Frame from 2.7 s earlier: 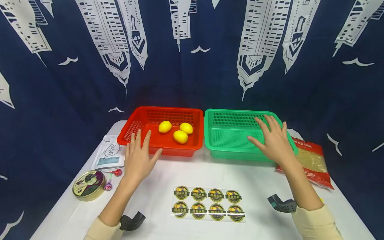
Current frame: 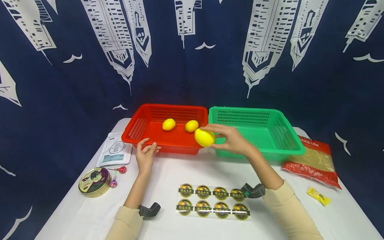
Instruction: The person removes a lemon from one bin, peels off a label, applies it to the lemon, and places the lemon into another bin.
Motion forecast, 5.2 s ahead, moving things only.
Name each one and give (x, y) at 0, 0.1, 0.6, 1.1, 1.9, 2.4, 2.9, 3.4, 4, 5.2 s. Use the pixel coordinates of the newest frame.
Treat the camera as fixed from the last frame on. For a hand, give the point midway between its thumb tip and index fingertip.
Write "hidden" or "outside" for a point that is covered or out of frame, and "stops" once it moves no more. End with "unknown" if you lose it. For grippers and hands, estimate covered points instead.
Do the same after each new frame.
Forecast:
yellow lemon: (205, 137) (209, 151) (216, 177) (214, 176) (214, 173) (215, 171) (215, 171) (215, 171) (215, 171) (212, 174)
round black and gold label: (186, 191) (186, 191) (186, 191) (186, 191) (186, 191) (186, 191) (186, 188) (187, 189) (217, 187) (221, 175)
left hand: (156, 141) (156, 141) (156, 141) (156, 142) (186, 186) (185, 184) (185, 183) (184, 182) (186, 170) (213, 173)
right hand: (209, 139) (213, 152) (219, 176) (219, 175) (217, 171) (195, 178) (192, 181) (192, 183) (225, 183) (227, 170)

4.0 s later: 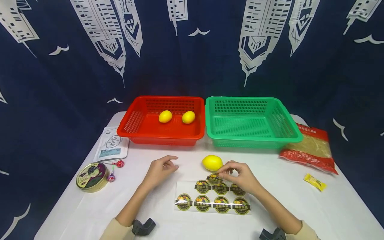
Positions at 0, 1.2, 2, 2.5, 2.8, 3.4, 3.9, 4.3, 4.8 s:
round black and gold label: (215, 179) (219, 167) (210, 166) stops
left hand: (183, 163) (210, 165) (209, 166) (210, 166) (209, 166) (210, 166) (209, 167) (209, 167) (209, 164)
right hand: (223, 174) (224, 161) (216, 160) (215, 161) (215, 160) (214, 165) stops

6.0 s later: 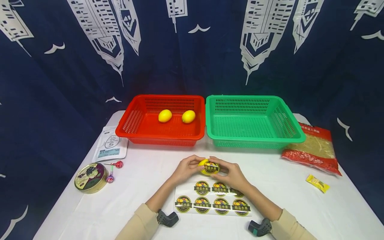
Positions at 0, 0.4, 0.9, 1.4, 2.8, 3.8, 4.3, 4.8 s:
yellow lemon: (209, 167) (209, 166) (207, 167) (208, 167) (207, 168) (207, 158) (242, 104) (261, 99)
round black and gold label: (211, 168) (209, 166) (207, 167) (206, 167) (207, 168) (208, 158) (242, 103) (263, 97)
left hand: (209, 164) (209, 161) (213, 167) (213, 168) (211, 169) (212, 158) (247, 104) (269, 97)
right hand: (215, 168) (217, 167) (216, 168) (217, 164) (250, 140) (267, 137) stops

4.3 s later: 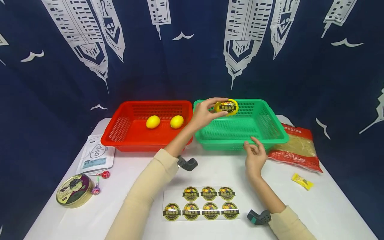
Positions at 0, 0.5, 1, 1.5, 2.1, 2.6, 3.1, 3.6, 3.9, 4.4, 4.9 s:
yellow lemon: (226, 107) (245, 102) (243, 122) (241, 125) stops
round black and gold label: (227, 107) (247, 101) (244, 120) (242, 124) stops
left hand: (231, 107) (253, 100) (250, 120) (248, 122) (208, 120) (137, 139) (135, 144) stops
right hand: (253, 140) (254, 140) (253, 141) (253, 141) (251, 139) (215, 110) (177, 109) (176, 120) (176, 121) (175, 125) (172, 123)

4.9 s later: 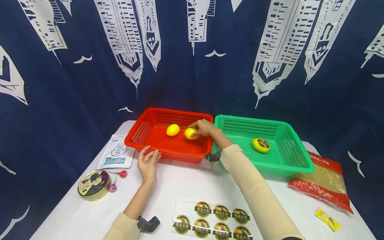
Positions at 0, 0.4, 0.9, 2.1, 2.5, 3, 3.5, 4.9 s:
yellow lemon: (191, 133) (192, 128) (217, 167) (219, 188) stops
round black and gold label: (203, 209) (203, 209) (203, 209) (203, 209) (203, 209) (203, 209) (207, 211) (225, 193)
left hand: (158, 148) (158, 148) (158, 148) (190, 181) (197, 202) (200, 202) (199, 201) (218, 188)
right hand: (194, 132) (194, 129) (218, 167) (222, 189) (225, 195) (215, 202) (214, 207) (232, 188)

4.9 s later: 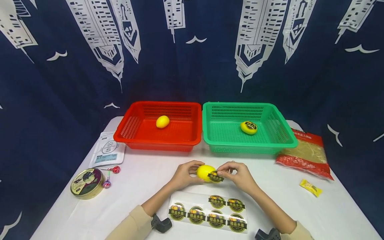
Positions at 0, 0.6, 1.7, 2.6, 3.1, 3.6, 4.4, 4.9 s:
round black and gold label: (216, 177) (208, 174) (208, 173) (209, 174) (209, 174) (208, 173) (205, 173) (205, 174)
right hand: (222, 172) (213, 169) (210, 173) (210, 173) (210, 173) (212, 173) (212, 174) (213, 171)

